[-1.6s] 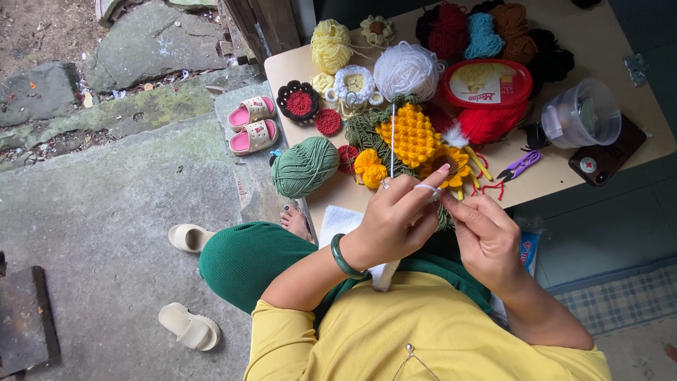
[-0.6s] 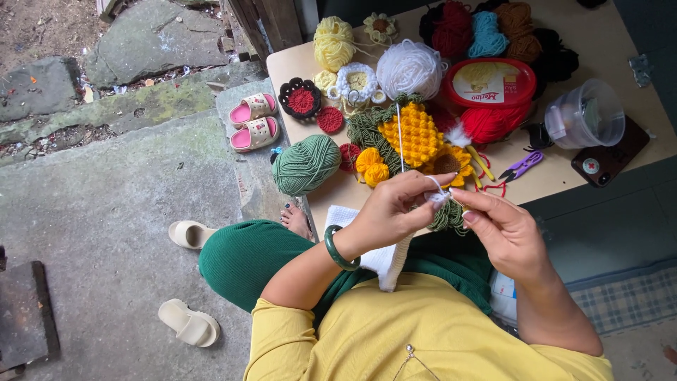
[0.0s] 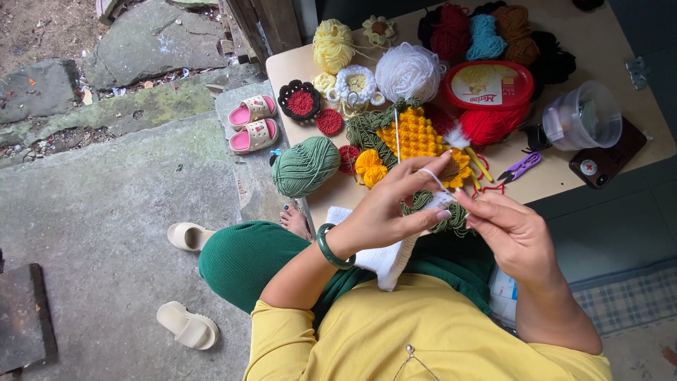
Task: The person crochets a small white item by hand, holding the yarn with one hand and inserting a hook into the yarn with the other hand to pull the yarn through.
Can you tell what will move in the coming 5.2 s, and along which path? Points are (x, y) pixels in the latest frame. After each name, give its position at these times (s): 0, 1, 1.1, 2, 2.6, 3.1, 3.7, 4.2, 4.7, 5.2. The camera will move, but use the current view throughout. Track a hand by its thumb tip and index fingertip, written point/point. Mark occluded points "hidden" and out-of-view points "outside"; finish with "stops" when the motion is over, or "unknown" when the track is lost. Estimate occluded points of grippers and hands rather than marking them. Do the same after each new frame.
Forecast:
white crocheted piece: (383, 254) (381, 247) (381, 246) (379, 259) (381, 268) (382, 269) (381, 252) (380, 255) (379, 252) (381, 264)
yellow-handled crochet hook: (461, 201) (446, 194) (446, 195) (442, 200) (437, 194) (439, 193) (434, 192) (450, 202) stops
left hand: (445, 216)/(448, 154) (419, 199)/(437, 172) (420, 200)/(442, 174) (427, 204)/(438, 189) (425, 200)/(437, 188) (424, 197)/(437, 173) (412, 193)/(427, 167) (428, 198)/(435, 192) (428, 201)/(439, 171) (436, 197)/(442, 173)
right hand: (468, 215)/(457, 200) (454, 204)/(449, 195) (456, 206)/(450, 199) (461, 215)/(444, 202) (457, 213)/(436, 200) (444, 213)/(437, 194) (453, 207)/(434, 189) (455, 209)/(442, 185) (461, 209)/(448, 190) (454, 204)/(448, 183)

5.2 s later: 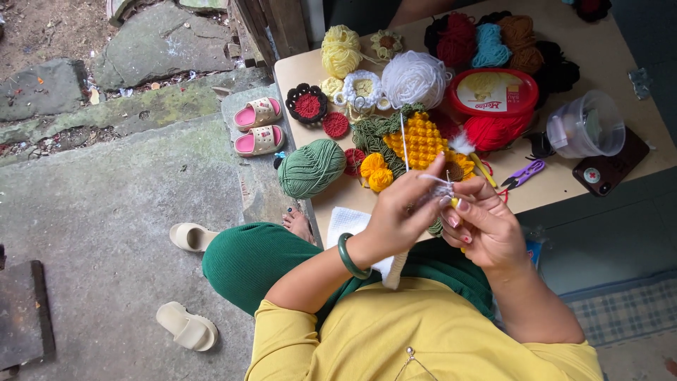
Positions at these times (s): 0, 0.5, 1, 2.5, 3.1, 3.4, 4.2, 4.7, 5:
white crocheted piece: (387, 265) (383, 253) (384, 255) (431, 95) (405, 206) (394, 201) (368, 184) (352, 243) (345, 236)
yellow-handled crochet hook: (455, 202) (452, 200) (458, 206) (506, 81) (456, 127) (432, 129) (420, 123) (403, 138) (401, 148)
left hand: (443, 199)/(450, 175) (426, 200)/(438, 177) (445, 209)/(456, 196) (461, 104)/(411, 15) (417, 157)/(403, 89) (373, 145)/(371, 100) (348, 164)/(365, 161) (382, 151)/(362, 124) (381, 149)/(365, 110)
right hand: (460, 206)/(454, 185) (457, 210)/(453, 202) (466, 213)/(454, 192) (511, 87)/(495, 56) (458, 142)/(445, 115) (437, 140)/(422, 117) (422, 133)/(414, 109) (404, 146)/(394, 122) (408, 152)/(398, 116)

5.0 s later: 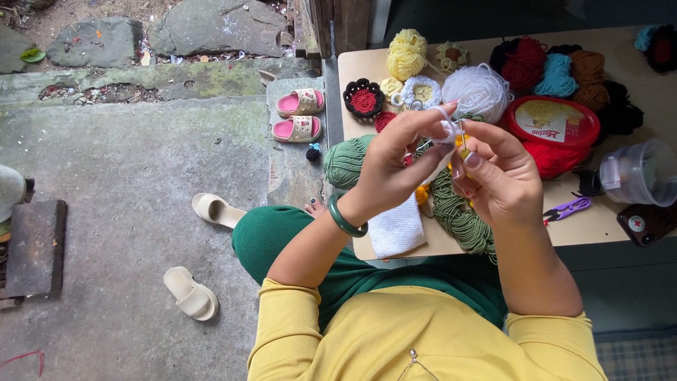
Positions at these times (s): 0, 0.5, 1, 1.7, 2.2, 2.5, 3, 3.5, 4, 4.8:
white crocheted piece: (400, 224) (394, 206) (395, 213) (400, 224) (403, 229) (402, 222) (399, 224) (401, 236) (395, 231) (395, 219)
yellow-handled crochet hook: (464, 153) (469, 155) (458, 166) (462, 170) (475, 175) (470, 166) (469, 171) (485, 185) (479, 180) (486, 195)
left hand: (452, 148)/(451, 106) (436, 157)/(452, 125) (445, 163)/(463, 140) (441, 174)/(472, 155) (462, 172)/(479, 153) (463, 162)/(469, 131) (454, 166)/(471, 138) (476, 183)/(491, 156) (471, 174)/(475, 129) (459, 177)/(484, 146)
right hand: (470, 158)/(469, 122) (475, 169)/(467, 149) (488, 186)/(464, 166) (487, 194)/(467, 177) (477, 190)/(473, 169) (469, 173)/(469, 161) (489, 189)/(471, 171) (491, 187)/(490, 173) (484, 181)/(502, 163) (491, 202)/(486, 198)

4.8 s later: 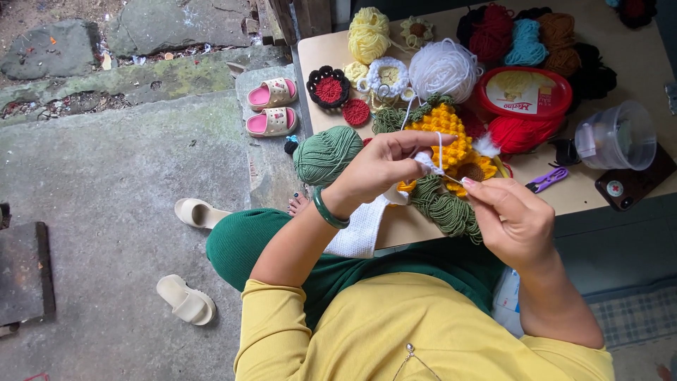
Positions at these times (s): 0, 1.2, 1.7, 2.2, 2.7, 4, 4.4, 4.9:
white crocheted piece: (368, 218) (365, 234) (362, 252) (361, 254) (364, 238) (364, 232) (363, 236) (354, 258)
yellow-handled crochet hook: (460, 183) (461, 179) (460, 179) (466, 184) (455, 172) (476, 200) (461, 191) (463, 183)
left hand: (430, 169)/(452, 134) (445, 181)/(459, 147) (447, 172)/(474, 160) (463, 182)/(473, 149) (439, 169)/(451, 134) (454, 191)/(475, 162) (452, 191)/(472, 160) (452, 184)/(475, 160)
right hand: (466, 190)/(460, 187) (484, 194)/(463, 179) (473, 192)/(456, 175) (469, 188)/(468, 174) (478, 187)/(458, 169) (481, 204)/(478, 181) (477, 208)/(462, 194) (475, 198)/(466, 182)

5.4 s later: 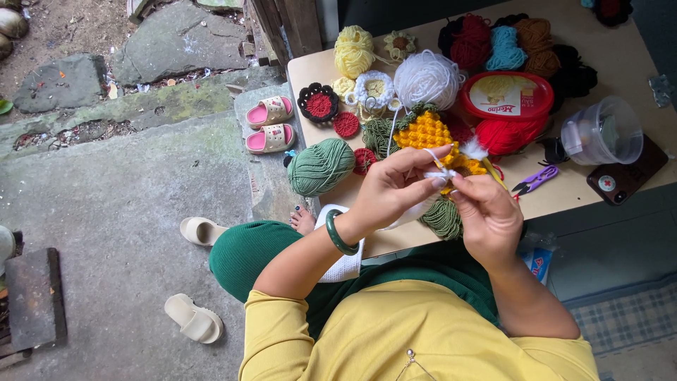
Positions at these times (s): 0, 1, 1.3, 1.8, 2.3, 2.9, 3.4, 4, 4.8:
white crocheted piece: (345, 262) (346, 259) (353, 237) (346, 256) (344, 265) (344, 268) (341, 263) stops
left hand: (446, 182)/(448, 148) (436, 189)/(442, 140) (427, 187)/(445, 153) (442, 200)/(459, 165) (439, 188)/(456, 165) (438, 184)/(451, 169) (451, 189)/(459, 174) (431, 180)/(446, 155) (444, 192)/(457, 149)
right hand: (454, 188)/(453, 177) (457, 186)/(462, 173) (462, 197)/(459, 194) (468, 207)/(454, 188) (468, 205)/(449, 193) (459, 201)/(445, 187) (466, 200)/(464, 187) (464, 202)/(448, 184) (462, 191)/(465, 180)

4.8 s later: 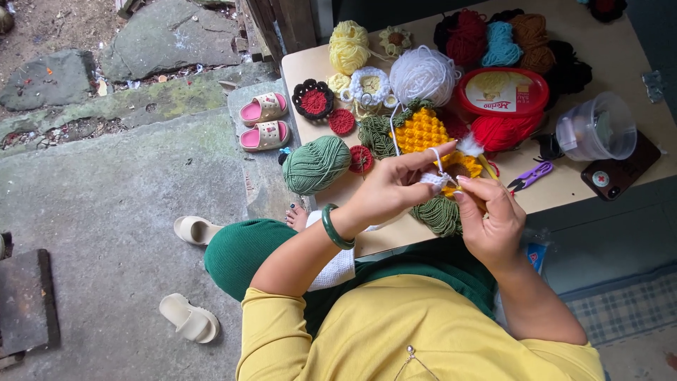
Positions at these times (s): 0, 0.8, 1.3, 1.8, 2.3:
yellow-handled crochet hook: (458, 187) (461, 204) (445, 191) (448, 185) (444, 178)
left hand: (440, 191)/(453, 147) (438, 204)/(459, 174) (432, 193)/(447, 180) (443, 188)/(463, 164) (428, 179)/(438, 147)
right hand: (458, 189)/(461, 179) (465, 209)/(455, 186) (469, 206)/(448, 194) (455, 203)/(450, 184) (462, 191)/(446, 177)

